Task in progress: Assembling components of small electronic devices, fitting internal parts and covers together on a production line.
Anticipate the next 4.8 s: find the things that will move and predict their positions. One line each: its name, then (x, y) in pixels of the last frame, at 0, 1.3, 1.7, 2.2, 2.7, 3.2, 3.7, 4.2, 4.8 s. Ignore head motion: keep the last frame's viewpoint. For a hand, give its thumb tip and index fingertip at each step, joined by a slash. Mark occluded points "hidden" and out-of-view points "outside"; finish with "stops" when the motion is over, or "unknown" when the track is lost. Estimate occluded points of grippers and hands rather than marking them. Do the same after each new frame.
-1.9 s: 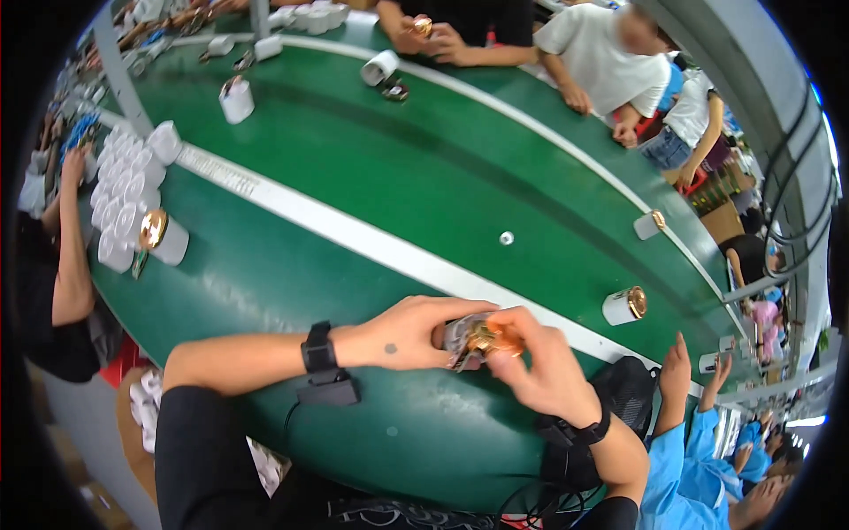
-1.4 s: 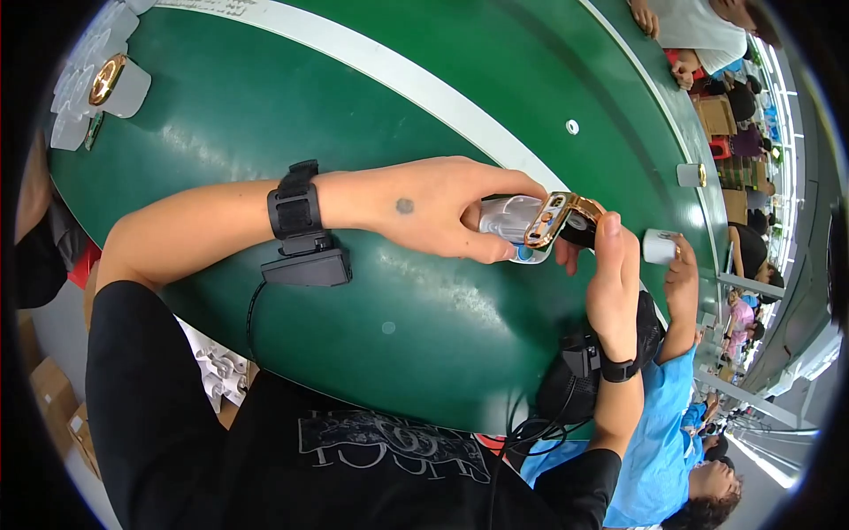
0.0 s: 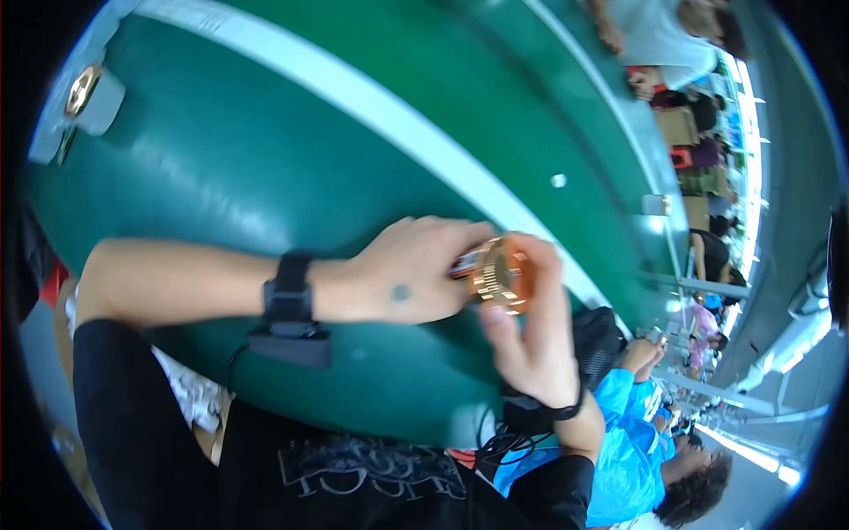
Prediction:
white device with gold cover: (488, 272) (494, 301) (491, 302) (493, 303) (500, 302) (504, 308) (500, 304) (474, 304) (474, 298)
left hand: (481, 283)/(484, 254) (459, 331)/(493, 283) (456, 333)/(491, 282) (463, 332)/(495, 279) (466, 331)/(499, 280) (469, 336)/(503, 284) (469, 333)/(507, 279) (451, 333)/(487, 278) (463, 329)/(489, 281)
right hand: (480, 304)/(514, 237) (509, 329)/(532, 259) (503, 331)/(533, 262) (502, 334)/(531, 267) (506, 335)/(543, 269) (510, 345)/(552, 277) (505, 340)/(545, 271) (475, 337)/(508, 270) (464, 332)/(502, 264)

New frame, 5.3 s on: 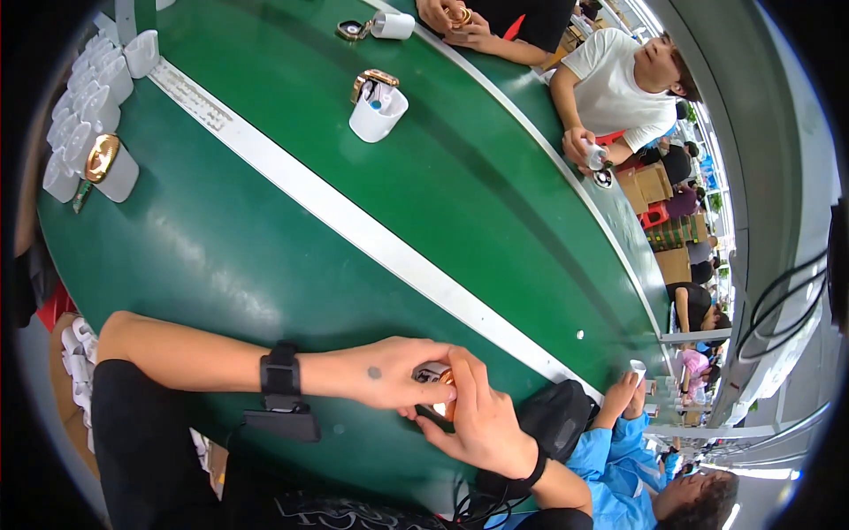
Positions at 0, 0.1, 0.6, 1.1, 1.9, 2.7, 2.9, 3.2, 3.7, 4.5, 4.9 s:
white device with gold cover: (436, 390) (435, 380) (535, 280) (565, 302) stops
white device with gold cover: (378, 110) (378, 110) (378, 110) (454, 272) (434, 308) (466, 344) (464, 335) (460, 317) (529, 333) (498, 331) (492, 336)
left hand: (453, 393)/(453, 379) (455, 388)/(455, 372) (401, 160)/(367, 106) (432, 273)/(434, 218) (436, 340)/(434, 285) (416, 344)/(447, 298) (411, 339)/(445, 293) (423, 327)/(446, 275) (448, 314)/(484, 263) (441, 350)/(466, 283) (434, 353)/(455, 294)
right hand: (422, 420)/(455, 346) (420, 414)/(455, 340) (530, 278)/(564, 244) (492, 305)/(523, 247) (466, 330)/(480, 305) (486, 315)/(490, 297) (501, 312)/(491, 289) (484, 312)/(487, 288) (531, 291)/(505, 277) (506, 301)/(502, 278) (488, 314)/(490, 283)

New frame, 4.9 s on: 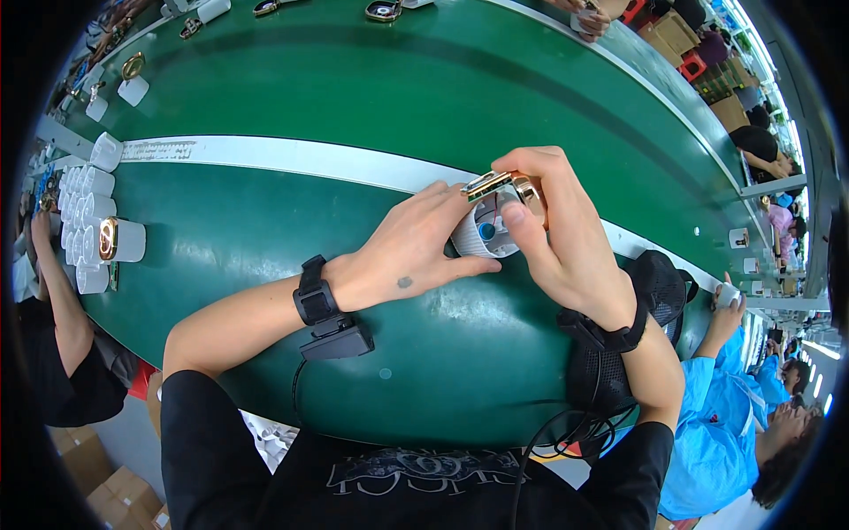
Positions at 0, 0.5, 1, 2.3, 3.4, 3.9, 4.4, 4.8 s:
white device with gold cover: (494, 221) (491, 227) (490, 234) (505, 238) (505, 236) (503, 238) (501, 247) (504, 246)
left hand: (486, 267)/(487, 192) (507, 247)/(502, 209) (493, 229)/(506, 223) (511, 265)/(522, 209) (514, 271)/(518, 222) (511, 273)/(515, 225) (496, 281)/(511, 233) (491, 265)/(505, 244)
right hand: (518, 199)/(509, 162) (525, 197)/(512, 171) (505, 221)/(499, 186) (511, 231)/(520, 192) (516, 239)/(526, 202) (513, 239)/(519, 201) (496, 254)/(503, 211) (498, 266)/(497, 218)

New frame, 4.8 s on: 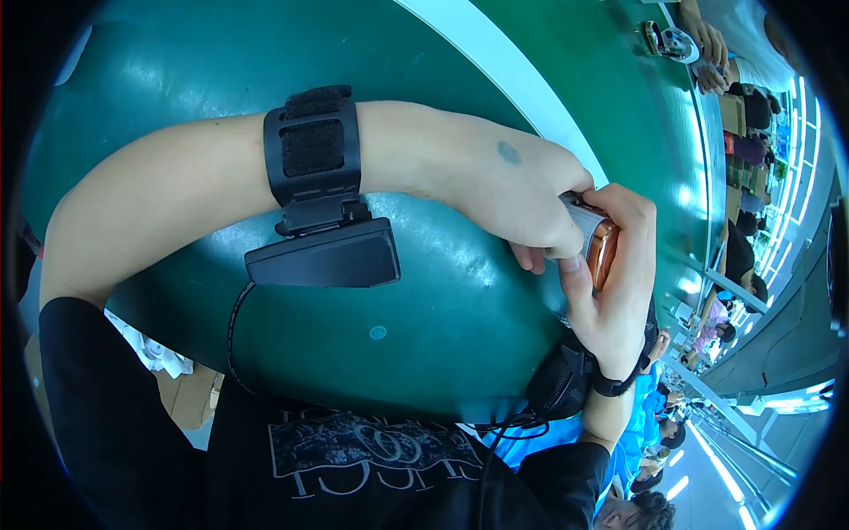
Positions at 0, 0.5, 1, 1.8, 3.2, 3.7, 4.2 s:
white device with gold cover: (586, 238) (601, 245) (660, 214) (736, 302) stops
left hand: (567, 254)/(568, 225) (609, 252)/(592, 218) outside unknown
right hand: (554, 248)/(590, 201) (561, 234)/(589, 192) (638, 196)/(666, 181) (603, 200)/(656, 157) (633, 222)/(626, 207) (627, 226)/(646, 198) (628, 218)/(651, 179)

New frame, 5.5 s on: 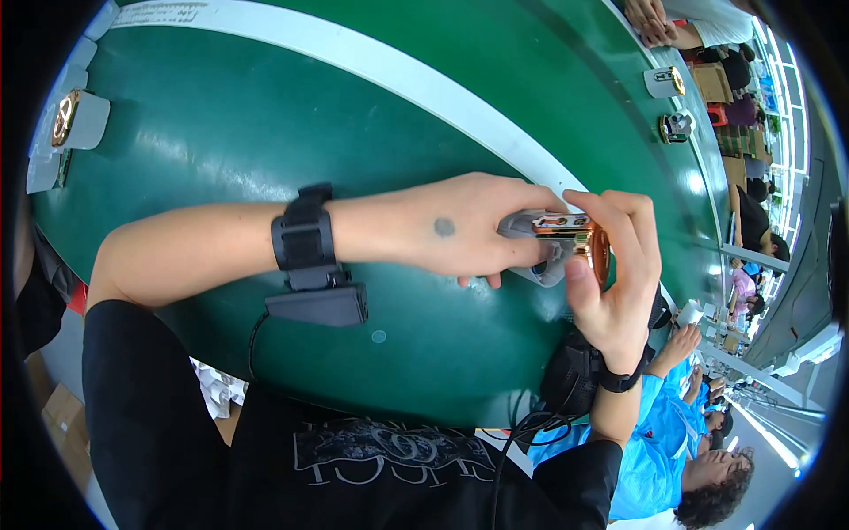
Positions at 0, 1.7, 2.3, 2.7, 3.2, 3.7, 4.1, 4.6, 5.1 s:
white device with gold cover: (547, 245) (512, 233) (457, 172) (588, 93) (631, 111) stops
white device with gold cover: hidden hidden hidden hidden outside (477, 51) (468, 67) (468, 76) (490, 93)
left hand: (549, 256)/(553, 232) (533, 264)/(529, 236) (479, 163)/(476, 156) outside outside (469, 146)/(492, 65) (473, 147)/(497, 69) (490, 129)/(508, 82) (487, 141)/(524, 97)
right hand: (556, 257)/(574, 201) (495, 272)/(518, 176) (451, 197)/(467, 139) (563, 104)/(594, 70) (577, 106)/(627, 53) (510, 138)/(512, 67) (535, 102)/(526, 105) (492, 95)/(520, 71) (537, 124)/(544, 79)

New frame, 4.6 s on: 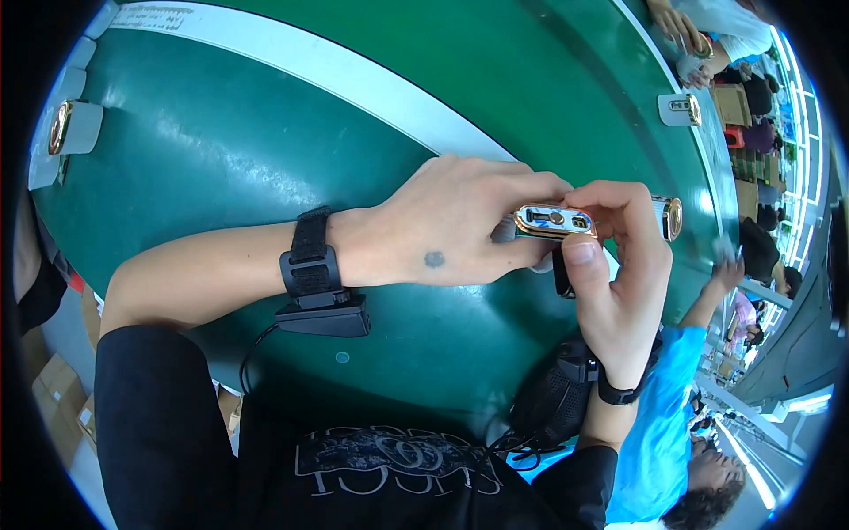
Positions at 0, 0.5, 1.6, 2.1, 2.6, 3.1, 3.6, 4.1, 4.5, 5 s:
white device with gold cover: (539, 232) (554, 245) (531, 260) (529, 233) (527, 236) (529, 248) (523, 248) (524, 253) (534, 242) (550, 249)
left hand: (539, 249)/(565, 196) (535, 261)/(577, 216) (520, 256)/(523, 231) (515, 265)/(533, 211) (520, 279)/(530, 198) (515, 251)/(532, 216) (521, 260)/(529, 218) (523, 311)/(517, 224) (532, 294)/(514, 208) (547, 298)/(528, 209)
right hand: (553, 240)/(582, 203) (585, 273)/(602, 210) (536, 290)/(575, 220) (587, 232)/(579, 185) (585, 232)/(601, 229) (573, 224)/(572, 187) (546, 237)/(556, 210) (547, 235)/(556, 215) (556, 219)/(563, 206) (568, 217)/(575, 208)

